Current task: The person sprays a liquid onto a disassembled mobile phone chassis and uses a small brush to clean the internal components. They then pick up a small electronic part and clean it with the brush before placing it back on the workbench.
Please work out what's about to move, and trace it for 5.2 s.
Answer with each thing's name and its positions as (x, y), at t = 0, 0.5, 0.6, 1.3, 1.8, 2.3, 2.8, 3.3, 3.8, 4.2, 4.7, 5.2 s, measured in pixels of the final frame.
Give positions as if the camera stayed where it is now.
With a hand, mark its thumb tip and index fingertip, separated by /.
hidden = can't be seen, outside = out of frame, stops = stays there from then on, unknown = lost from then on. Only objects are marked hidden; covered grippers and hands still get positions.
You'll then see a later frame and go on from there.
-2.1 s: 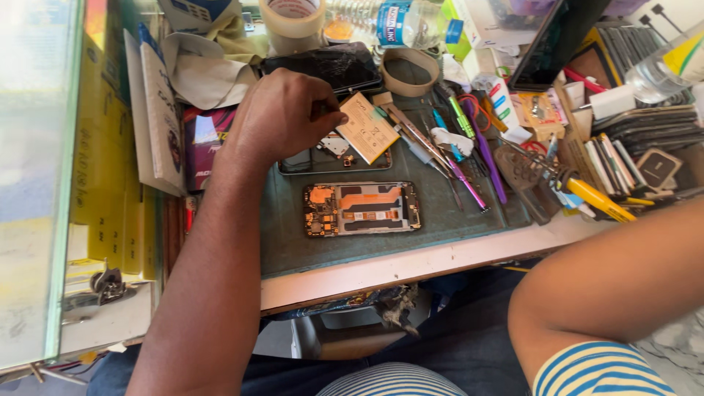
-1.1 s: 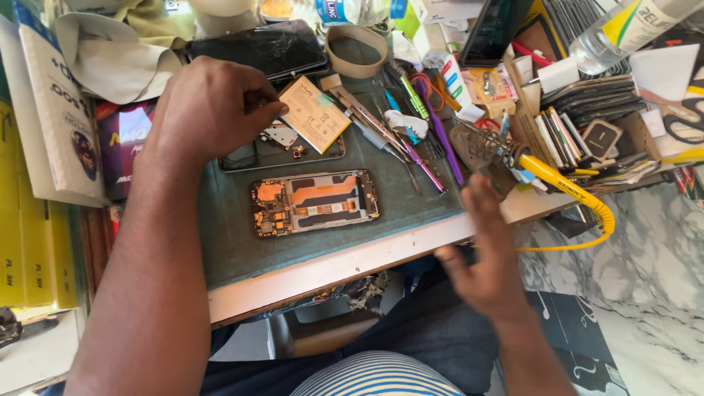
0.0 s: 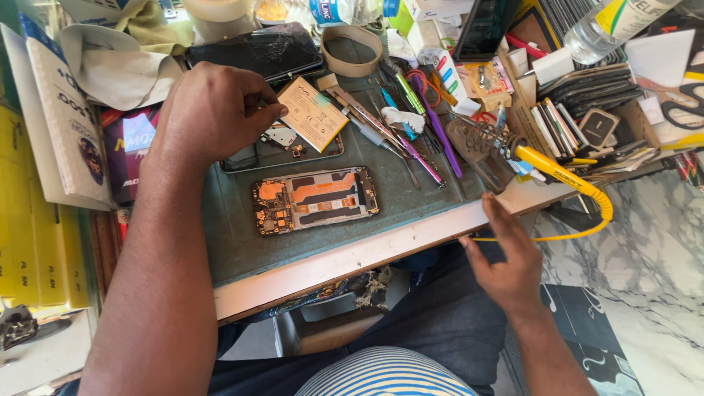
clear spray bottle: (612, 23) (612, 23) (612, 23) (629, 19) (574, 101) (384, 389) (332, 346) (309, 385) (322, 341) (317, 342) (322, 334) (327, 334)
left hand: (278, 110)/(265, 101) (277, 110)/(266, 99) (278, 111)/(266, 99) (280, 106)/(264, 96) (269, 104)/(257, 95) stops
right hand: (460, 241)/(480, 204) (472, 242)/(479, 217) (474, 243)/(481, 220) (643, 3)/outside (567, 108)/(601, 60) (458, 323)/(483, 191) (368, 331)/(399, 229) (371, 312)/(379, 209) (319, 290)/(329, 230) (311, 282)/(324, 224) (310, 275)/(319, 221) (306, 276)/(320, 211)

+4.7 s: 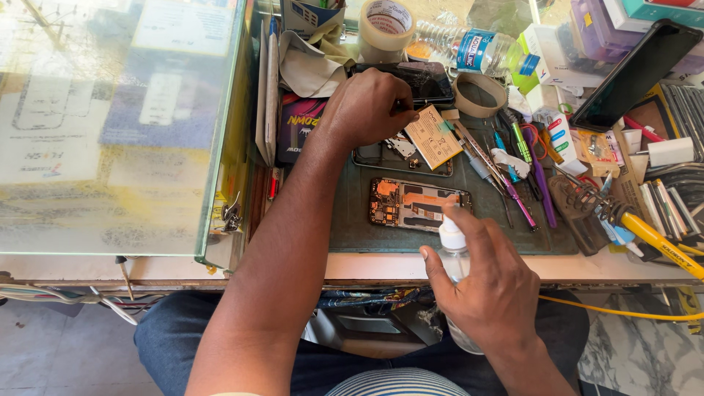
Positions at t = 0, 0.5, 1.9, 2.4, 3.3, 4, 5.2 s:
open phone chassis with circuit board: (419, 207) (419, 207) (430, 217) (444, 232) (444, 237) (445, 241) (437, 235)
clear spray bottle: (459, 280) (462, 280) (504, 344) (485, 365) (481, 365) (476, 357) (464, 360)
left hand: (411, 117)/(404, 109) (414, 117)/(406, 109) (432, 267)/(393, 201) (448, 289)/(394, 233) (452, 297)/(400, 240) (452, 303)/(407, 244) (445, 293)/(394, 240)
right hand: (426, 252)/(453, 206) (425, 250)/(458, 198) (464, 339)/(553, 260) (445, 352)/(504, 285) (439, 356)/(497, 276) (438, 347)/(494, 264) (427, 346)/(477, 272)

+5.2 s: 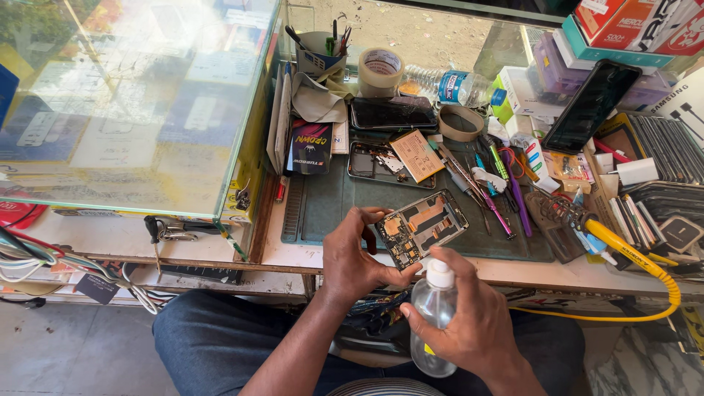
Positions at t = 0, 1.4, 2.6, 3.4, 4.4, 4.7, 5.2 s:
clear spray bottle: (435, 316) (443, 321) (493, 311) (447, 302) (435, 305) stops
right hand: (406, 309)/(443, 242) (414, 318)/(450, 241) (466, 305)/(520, 232) (415, 297)/(455, 229) (409, 301)/(443, 223) (404, 298)/(436, 224) (406, 300)/(445, 224)

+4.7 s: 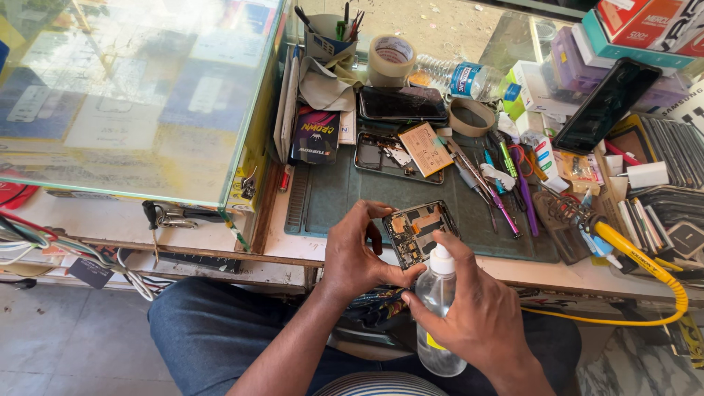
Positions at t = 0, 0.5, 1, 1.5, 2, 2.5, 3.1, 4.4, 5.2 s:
open phone chassis with circuit board: (420, 233) (422, 232) (426, 229) (429, 226) (428, 226) (432, 224) stops
clear spray bottle: (438, 309) (438, 306) (436, 326) (443, 325) (454, 327) (463, 316) (447, 333) (449, 325) (699, 229)
right hand: (410, 298)/(446, 224) (412, 301)/(456, 224) (403, 327)/(436, 242) (412, 319)/(447, 240) (425, 323)/(465, 240) (433, 319)/(478, 235) (415, 332)/(438, 258) (416, 320)/(440, 237) outside

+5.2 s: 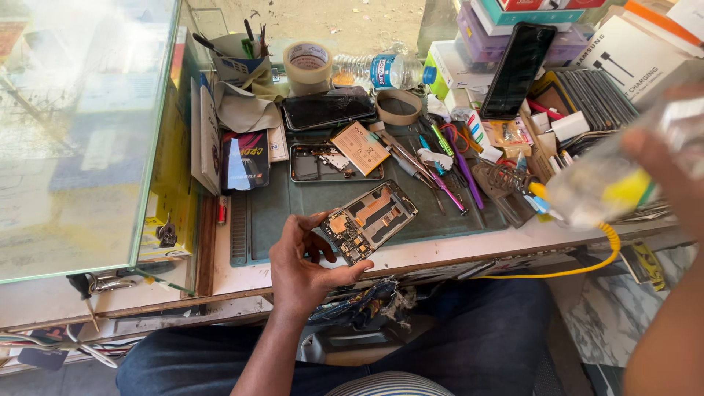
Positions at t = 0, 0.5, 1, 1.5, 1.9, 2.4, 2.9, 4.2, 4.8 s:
open phone chassis with circuit board: (368, 221) (368, 221) (368, 224) (365, 227) (364, 224) (364, 223) (368, 226) (341, 247) (340, 252)
clear spray bottle: (616, 176) (631, 77) (611, 91) (581, 111) stops
purple toothbrush: (466, 173) (466, 173) (466, 173) (468, 185) (465, 179) (477, 164) (493, 112) (452, 199) (443, 199)
left hand: (371, 266)/(324, 224) (369, 262)/(323, 225) (366, 262)/(322, 222) (360, 259)/(323, 209) (355, 256)/(322, 200) (354, 256)/(321, 198) (360, 260)/(325, 204) (285, 208)/(318, 190) (284, 209)/(321, 189)
right hand: (616, 141)/(625, 115) (612, 42)/(648, 34) unknown

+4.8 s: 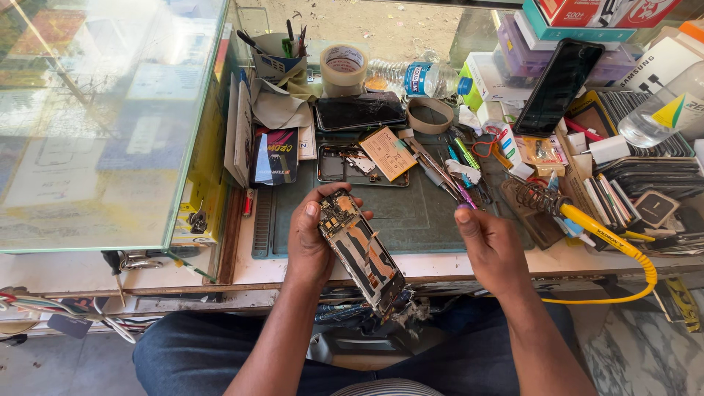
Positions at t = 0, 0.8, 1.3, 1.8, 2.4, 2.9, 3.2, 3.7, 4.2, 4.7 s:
open phone chassis with circuit board: (362, 252) (381, 311) (375, 318) (377, 316) (382, 319) stops
purple toothbrush: (469, 209) (448, 253) (433, 253) (438, 246) (438, 258) (430, 253) (434, 239) (435, 242) (421, 248) (418, 247)
left hand: (312, 205)/(347, 189) (347, 235)/(400, 236) (362, 235)/(411, 247) (363, 236)/(409, 251) (361, 239)/(413, 243) (359, 241)/(411, 241) (360, 242)/(409, 245) (361, 244)/(409, 253) (364, 245)/(412, 268) (361, 243)/(408, 266)
right hand: (459, 215)/(467, 235) (433, 258)/(429, 246) (426, 267)/(414, 264) (424, 266)/(411, 263) (427, 269)/(408, 263) (411, 268)/(403, 262) (419, 260)/(399, 255) (410, 259)/(402, 253) (406, 265)/(391, 264) (403, 267)/(391, 262)

